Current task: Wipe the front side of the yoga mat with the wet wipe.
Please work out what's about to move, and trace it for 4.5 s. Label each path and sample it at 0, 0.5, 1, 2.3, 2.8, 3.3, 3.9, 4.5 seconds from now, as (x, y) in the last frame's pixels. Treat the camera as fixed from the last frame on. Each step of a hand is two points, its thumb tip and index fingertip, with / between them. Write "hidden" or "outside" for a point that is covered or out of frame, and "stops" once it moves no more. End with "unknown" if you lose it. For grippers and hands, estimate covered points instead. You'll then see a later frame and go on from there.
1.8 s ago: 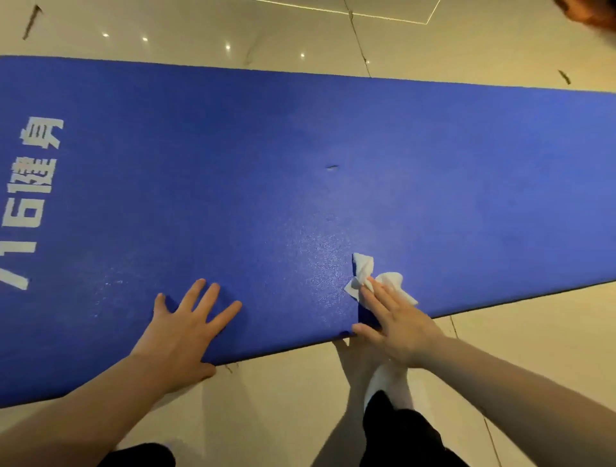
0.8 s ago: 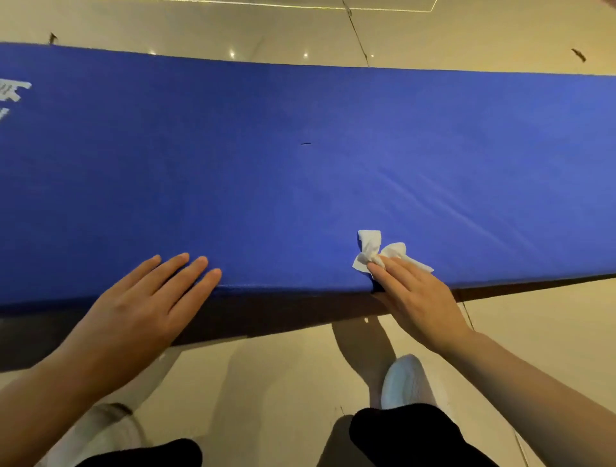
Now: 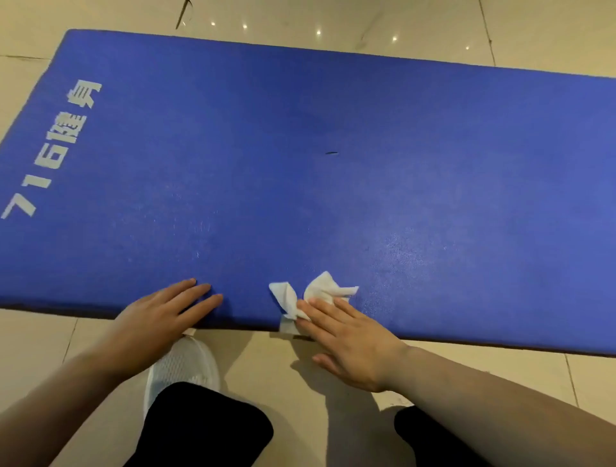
white wet wipe: (310, 300) (323, 286) (406, 288) (449, 256) (379, 230) (299, 242) (316, 216) (336, 198)
left hand: (152, 355)/(208, 300) (261, 298)/(258, 241) (281, 324)/(273, 246) (282, 327)/(274, 243) (283, 329)/(273, 238) (285, 328)/(270, 235) (286, 325)/(270, 231) (282, 326)/(275, 235)
right hand: (315, 343)/(310, 326) (309, 333)/(317, 304) (381, 336)/(393, 304) (407, 279)/(426, 255) (360, 276)/(363, 237) (285, 299)/(286, 251) (299, 267)/(297, 224) (311, 235)/(318, 203)

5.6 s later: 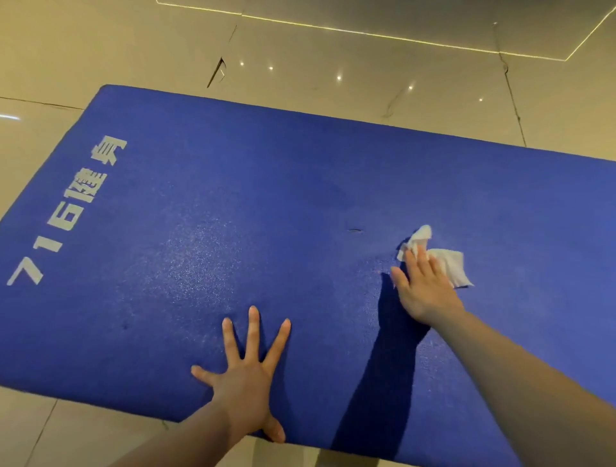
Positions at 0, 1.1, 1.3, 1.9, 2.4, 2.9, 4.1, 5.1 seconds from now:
white wet wipe: (432, 256) (307, 234) (438, 215) (407, 184) (309, 162) (321, 137) (429, 146) (333, 218)
left hand: (289, 435)/(283, 323) (257, 235)/(235, 217) (256, 235)/(235, 220) (258, 236)/(235, 223) (258, 236)/(234, 223) (264, 233)/(236, 220) (273, 232)/(243, 219) (278, 264)/(246, 214)
right hand: (391, 265)/(402, 256) (288, 269)/(289, 240) (390, 231)/(412, 213) (364, 197)/(389, 181) (288, 193)/(295, 170) (280, 166)/(303, 139) (388, 143)/(412, 140) (291, 249)/(313, 222)

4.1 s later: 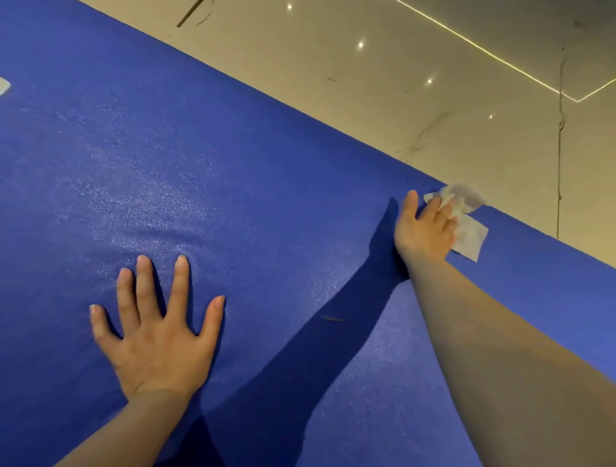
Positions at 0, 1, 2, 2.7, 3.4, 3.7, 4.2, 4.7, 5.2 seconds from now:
white wet wipe: (458, 218) (307, 307) (197, 375) (151, 351) (105, 287) (216, 306) (214, 375) outside outside
left hand: (215, 298)/(177, 262) (211, 347)/(182, 259) outside/(57, 461) outside/(24, 442) outside outside outside outside outside
right hand: (409, 196)/(437, 197) (232, 349)/(277, 297) (136, 450)/(168, 373) (87, 434)/(117, 355) (43, 370)/(81, 291) (123, 353)/(181, 294) (137, 460)/(178, 385) outside outside

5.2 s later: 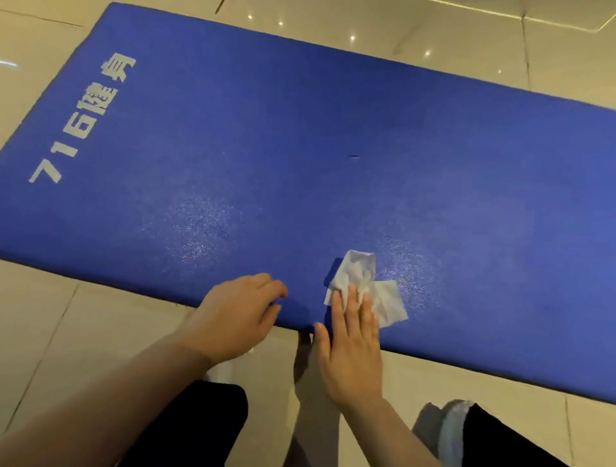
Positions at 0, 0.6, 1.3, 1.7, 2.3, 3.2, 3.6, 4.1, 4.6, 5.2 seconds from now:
white wet wipe: (364, 290) (455, 315) (464, 277) (401, 329) (442, 334) (506, 365) (504, 333) (418, 272) (483, 282) (499, 291)
blue yoga mat: (363, 168) (363, 168) (353, 151) (311, 181) (343, 181) (347, 188) stops
left hand: (285, 298)/(287, 293) (335, 376)/(366, 299) (323, 286)/(357, 262) (280, 347)/(317, 316) (291, 379)/(374, 321) (348, 359)/(374, 303) (348, 360)/(376, 305) (344, 359)/(373, 296) (341, 353)/(370, 271) (343, 353)/(371, 269)
right hand: (320, 316)/(335, 293) (409, 320)/(427, 297) (437, 350)/(440, 296) (382, 409)/(380, 350) (425, 404)/(419, 351) (443, 359)/(468, 344) (452, 341)/(472, 318) (397, 306)/(391, 268) (430, 293)/(454, 270) (452, 315)/(469, 286)

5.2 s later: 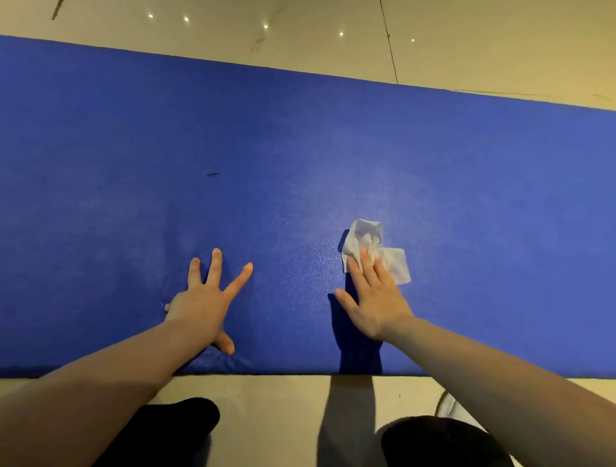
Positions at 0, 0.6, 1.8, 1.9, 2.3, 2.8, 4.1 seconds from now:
white wet wipe: (372, 253) (375, 216) (341, 172) (370, 170) (289, 163) (291, 153) (335, 106)
left hand: (238, 349)/(252, 261) (250, 340)/(243, 264) (241, 241)/(218, 178) (244, 225)/(211, 164) (253, 214)/(215, 157) (255, 217)/(214, 158) (257, 206)/(214, 156)
right hand: (334, 286)/(352, 255) (337, 244)/(355, 219) (312, 216)/(325, 184) (328, 205)/(352, 178) (266, 209)/(273, 177) (259, 196)/(277, 163) (290, 126)/(316, 108)

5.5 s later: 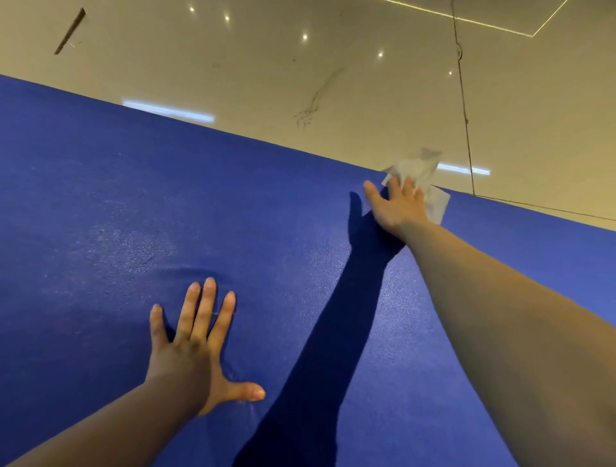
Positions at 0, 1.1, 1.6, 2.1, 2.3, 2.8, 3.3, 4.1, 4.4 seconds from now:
white wet wipe: (418, 187) (396, 297) (319, 457) outside outside outside outside outside outside
left hand: (273, 386)/(226, 293) (258, 396)/(248, 324) outside outside outside outside outside outside outside
right hand: (365, 188)/(392, 176) (360, 329)/(368, 294) outside/(291, 452) outside/(388, 444) outside outside outside outside outside

